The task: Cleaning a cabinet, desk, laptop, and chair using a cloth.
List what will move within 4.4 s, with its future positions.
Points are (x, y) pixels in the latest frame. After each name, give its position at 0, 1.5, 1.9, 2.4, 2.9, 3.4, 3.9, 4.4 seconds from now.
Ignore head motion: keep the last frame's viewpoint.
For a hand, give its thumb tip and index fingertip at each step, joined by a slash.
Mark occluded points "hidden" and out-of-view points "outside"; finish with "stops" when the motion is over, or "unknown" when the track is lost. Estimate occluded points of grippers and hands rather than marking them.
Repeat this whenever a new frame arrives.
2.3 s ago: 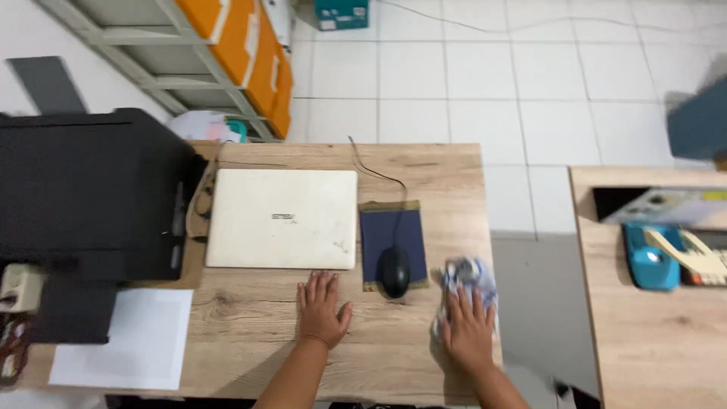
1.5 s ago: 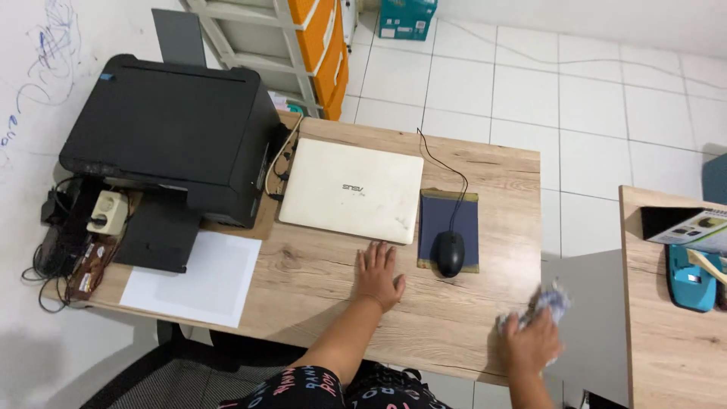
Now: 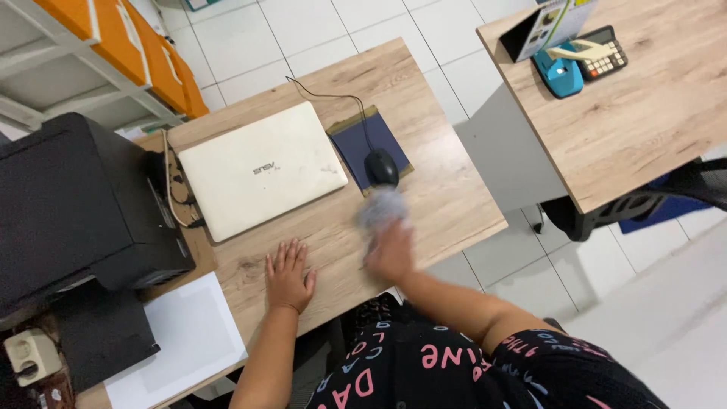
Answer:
blue and white checked cloth: (384, 218) (370, 49) (371, 48) (418, 100) (446, 100) (465, 170) (346, 173) (264, 139)
left hand: (312, 269)/(304, 243) (388, 213)/(319, 205) (386, 211)/(318, 205) (383, 207)/(316, 200) (387, 209)/(322, 201) (386, 209)/(325, 198) (367, 172)/(333, 155) (297, 150)/(278, 136)
right hand: (376, 250)/(378, 228) (381, 71)/(375, 50) (373, 66)/(366, 47) (419, 138)/(413, 111) (434, 131)/(434, 108) (465, 195)/(459, 174) (383, 148)/(369, 148) (432, 135)/(438, 116)

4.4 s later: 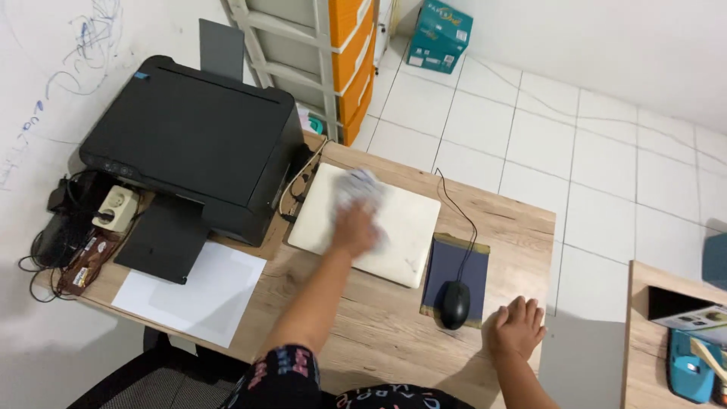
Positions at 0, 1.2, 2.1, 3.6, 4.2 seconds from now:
blue and white checked cloth: (359, 201) (339, 147) (413, 206) (407, 223) (409, 226)
left hand: (377, 229)/(371, 206) (369, 163)/(356, 147) (425, 244)/(424, 216) (415, 263)/(414, 231) (422, 266)/(419, 234)

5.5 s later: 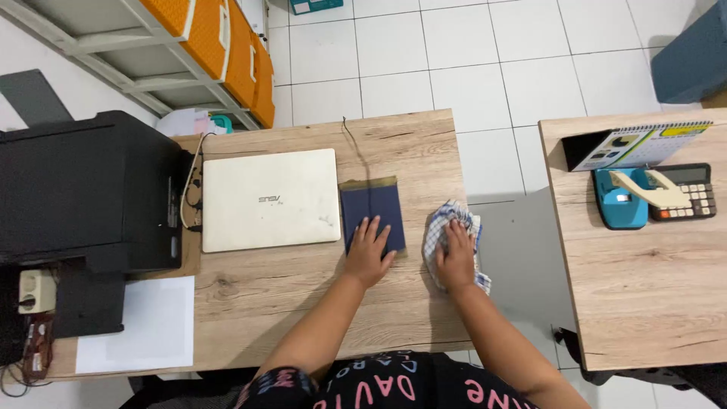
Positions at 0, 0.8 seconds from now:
blue and white checked cloth: (453, 241) (376, 144)
black wired mouse: (368, 242) (358, 266)
dark blue mouse pad: (373, 215) (370, 237)
left hand: (395, 252)/(388, 226) (372, 280)/(354, 245)
right hand: (435, 248)/(443, 226) (375, 144)/(368, 124)

